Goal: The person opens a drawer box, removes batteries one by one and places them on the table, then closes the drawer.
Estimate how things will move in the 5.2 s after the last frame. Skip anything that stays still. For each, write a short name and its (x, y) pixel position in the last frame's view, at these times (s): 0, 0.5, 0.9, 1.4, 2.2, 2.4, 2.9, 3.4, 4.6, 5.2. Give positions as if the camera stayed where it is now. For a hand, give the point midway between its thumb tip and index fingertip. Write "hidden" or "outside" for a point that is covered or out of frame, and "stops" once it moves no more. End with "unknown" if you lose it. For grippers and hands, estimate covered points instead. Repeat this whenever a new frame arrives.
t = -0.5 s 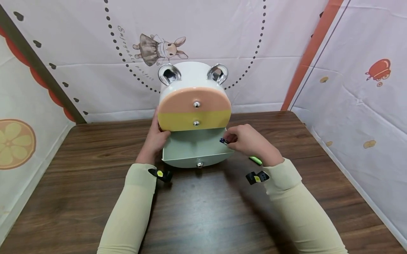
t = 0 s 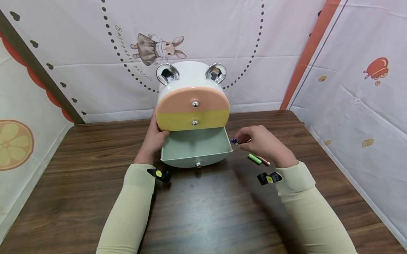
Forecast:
dark blue-black battery: (236, 142) (249, 146) (258, 149) (266, 153) (269, 160) stops
right hand: (235, 145) (249, 148) (258, 151) (267, 155) (269, 159) (269, 159) (269, 159) (264, 155) (224, 168) (208, 171)

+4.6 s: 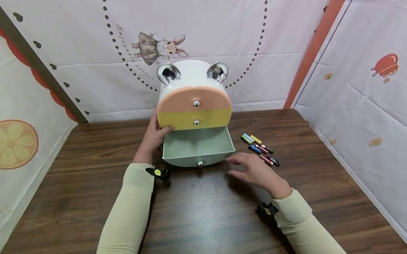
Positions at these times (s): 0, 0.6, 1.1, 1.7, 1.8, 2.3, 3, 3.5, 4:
pale green drawer with silver knob: (198, 149) (198, 149) (198, 149) (198, 149) (198, 149) (198, 143) (196, 138) (196, 135) (196, 134)
right hand: (226, 168) (209, 171) (199, 168) (197, 167) (197, 166) (197, 158) (194, 148) (193, 141) (192, 140)

